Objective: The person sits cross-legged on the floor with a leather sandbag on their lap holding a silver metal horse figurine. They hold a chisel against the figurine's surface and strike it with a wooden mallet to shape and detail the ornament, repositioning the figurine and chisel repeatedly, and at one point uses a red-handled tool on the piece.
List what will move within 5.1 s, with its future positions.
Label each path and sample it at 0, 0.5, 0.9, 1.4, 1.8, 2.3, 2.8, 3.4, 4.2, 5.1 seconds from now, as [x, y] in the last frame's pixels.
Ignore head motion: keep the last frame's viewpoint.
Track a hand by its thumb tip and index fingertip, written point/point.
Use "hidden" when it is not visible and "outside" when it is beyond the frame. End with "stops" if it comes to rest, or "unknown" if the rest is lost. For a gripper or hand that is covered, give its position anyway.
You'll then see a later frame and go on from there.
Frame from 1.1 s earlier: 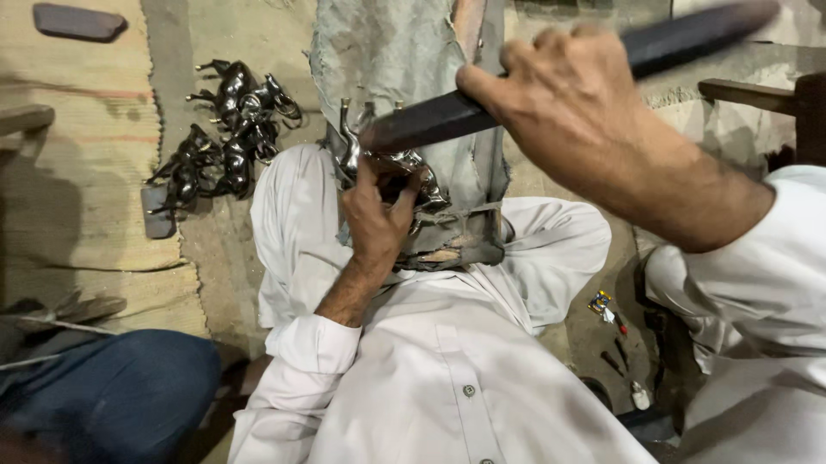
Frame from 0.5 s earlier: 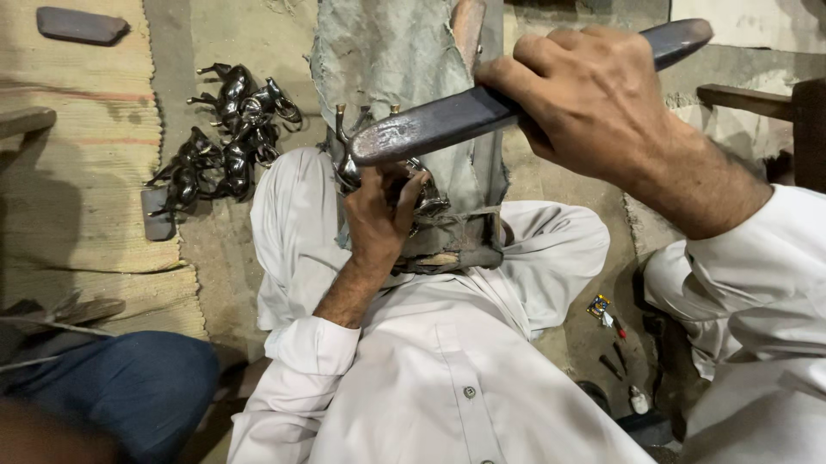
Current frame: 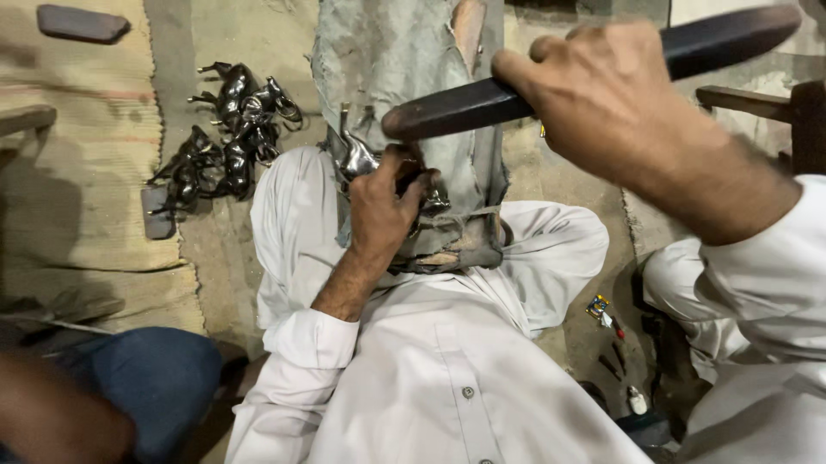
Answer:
dark flat wooden mallet: [587, 73] [604, 100] [587, 91] [555, 91] [519, 81] [544, 105] hidden hidden hidden hidden
small metal chisel: [404, 165] [436, 150] [449, 149] [407, 159] [393, 187] [313, 158] [338, 126] [327, 149] [313, 181] hidden
silver animal figurine: [394, 170] [394, 170] [394, 170] [394, 170] [394, 170] [394, 170] [405, 158] stops
knotted grey cord: [454, 219] [454, 219] [454, 219] [454, 219] [454, 219] [454, 219] [454, 219] [419, 211] [402, 182] [400, 135]
left hand: [428, 172]/[408, 155] [439, 172]/[431, 146] [451, 175]/[445, 142] [424, 175]/[407, 155] [422, 184]/[402, 172] [351, 166]/[326, 152] [352, 120]/[358, 113] [369, 139]/[371, 126] [353, 180]/[344, 183] [332, 106]/[337, 96]
right hand: [537, 76]/[515, 59] [575, 111]/[560, 82] [582, 134]/[577, 99] [550, 98]/[530, 67] [494, 89]/[485, 69] [542, 146]/[554, 108] [512, 244]/[519, 230] [443, 222]/[458, 199] [456, 185]/[456, 175] [448, 163]/[454, 137]

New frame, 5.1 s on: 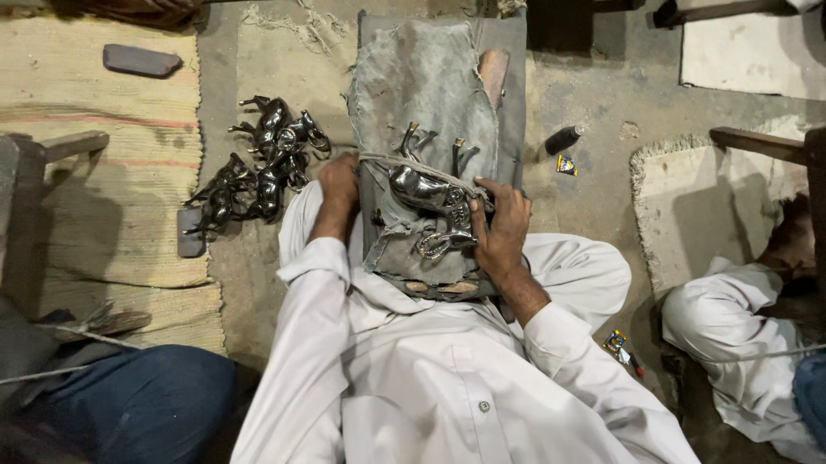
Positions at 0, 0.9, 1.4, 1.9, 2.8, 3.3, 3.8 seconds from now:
dark flat wooden mallet: hidden hidden hidden hidden [556, 179] [482, 93] [515, 88]
small metal chisel: hidden hidden hidden [316, 189] [378, 176] [375, 179] [359, 178]
left hand: [365, 142]/[370, 133] [392, 155]/[388, 150] [377, 125]/[387, 137] [337, 169]/[334, 147] [406, 184]/[391, 168] [410, 186]/[391, 176] [393, 186]/[374, 167]
right hand: [472, 197]/[478, 174] [465, 186]/[472, 160] [470, 190]/[479, 168] [515, 182]/[518, 170] [542, 196]/[532, 166] [428, 102]/[414, 90] [476, 96]/[443, 80]

